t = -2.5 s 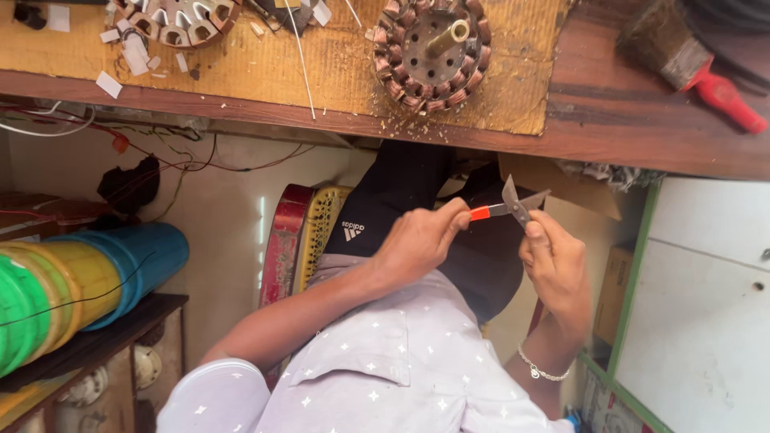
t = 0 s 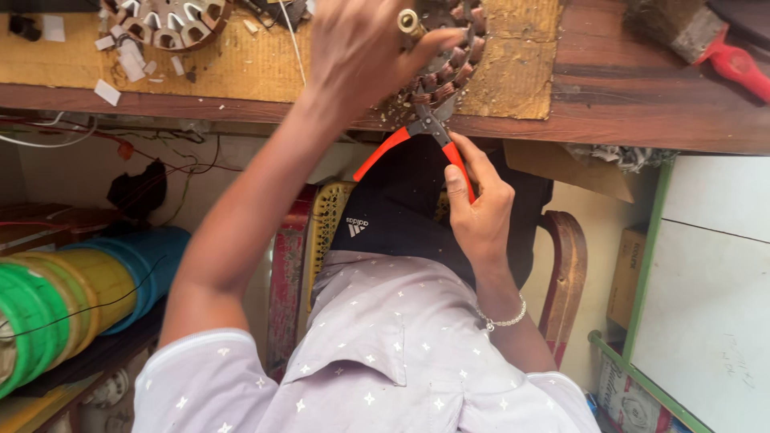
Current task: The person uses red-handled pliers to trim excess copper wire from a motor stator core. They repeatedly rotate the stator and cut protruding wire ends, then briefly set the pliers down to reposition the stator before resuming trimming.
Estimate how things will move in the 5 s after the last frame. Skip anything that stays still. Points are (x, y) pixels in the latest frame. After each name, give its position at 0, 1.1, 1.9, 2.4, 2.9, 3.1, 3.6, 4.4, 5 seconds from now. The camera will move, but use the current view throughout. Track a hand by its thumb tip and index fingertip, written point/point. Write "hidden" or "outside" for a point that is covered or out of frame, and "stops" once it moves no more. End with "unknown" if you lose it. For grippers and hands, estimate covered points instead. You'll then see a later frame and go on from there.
red-handled cutting pliers: (426, 130) (427, 148) (439, 143) (509, 170) (511, 165) (502, 175) (450, 138) (436, 136) (424, 138)
copper-wound motor stator with shaft: (433, 46) (427, 52) (440, 41) (417, 47) (417, 47) (417, 47) (426, 30) (432, 51) (420, 48)
left hand: (459, 31)/outside (420, 126)/(385, 37) (479, 3)/(470, 13) (444, 180)/(448, 164) (474, 208)/(484, 187) (468, 209)/(478, 213) (463, 56)/outside (497, 29)/outside (485, 29)/(474, 12)
right hand: (451, 166)/(460, 134) (417, 177)/(386, 180) (418, 177)/(425, 177) (506, 183)/(488, 153) (524, 190)/(501, 158) (522, 197)/(505, 171) (481, 159)/(465, 137) (449, 151)/(456, 161) (448, 153)/(455, 128)

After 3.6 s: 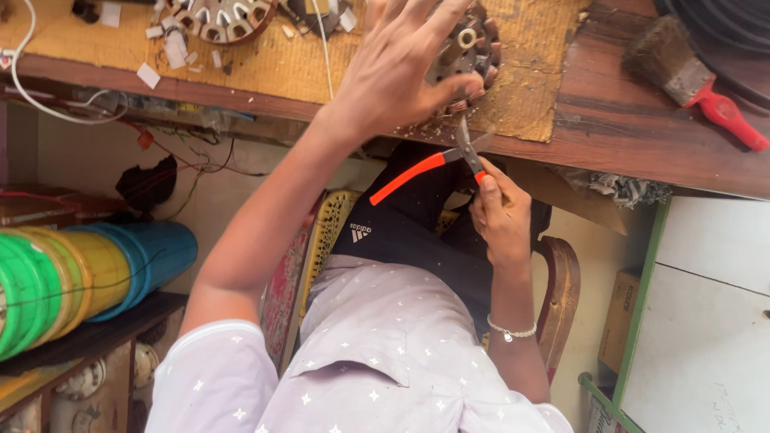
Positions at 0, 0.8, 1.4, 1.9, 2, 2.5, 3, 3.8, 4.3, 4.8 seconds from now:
red-handled cutting pliers: (460, 156) (446, 155) (437, 154) (432, 146) (437, 145) (429, 155) (426, 148) (438, 165) (450, 155) (507, 202)
copper-wound motor stator with shaft: (450, 58) (451, 78) (441, 75) (443, 63) (443, 63) (443, 63) (443, 63) (456, 67) (450, 63) (430, 63)
left hand: (479, 82)/outside (510, 65)/(503, 33) (499, 64)/(490, 50) (453, 75)/(437, 13) (403, 128)/(381, 100) (399, 206)/(383, 219) (488, 79)/outside (504, 30)/(502, 27) (501, 34)/(483, 31) (444, 72)/(445, 43)
right hand: (487, 177)/(473, 157) (457, 169)/(462, 180) (457, 169)/(466, 148) (456, 175)/(448, 153) (456, 184)/(452, 159) (431, 186)/(390, 182) (417, 187)/(388, 184) (406, 183)/(412, 191) (430, 184)/(433, 186) (490, 206)/(476, 196)

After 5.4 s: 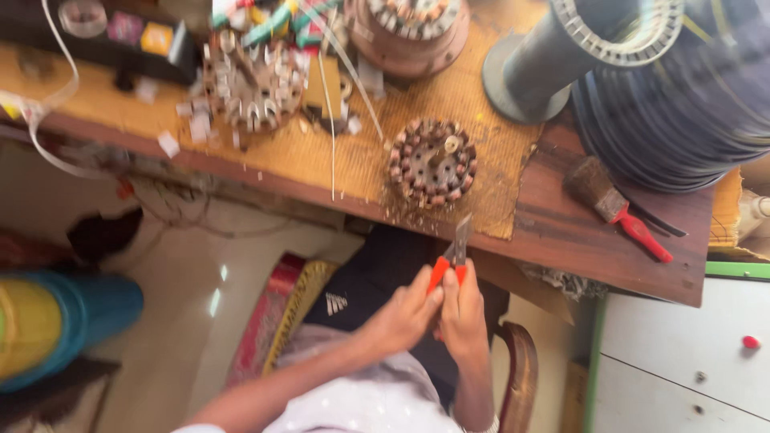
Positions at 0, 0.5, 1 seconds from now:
red-handled cutting pliers: (455, 256) (467, 277) (562, 226)
left hand: (443, 290)/(443, 282) (422, 287)/(420, 280) unknown
right hand: (451, 270)/(441, 267) (482, 312)/(490, 286) (571, 249)/(577, 236)

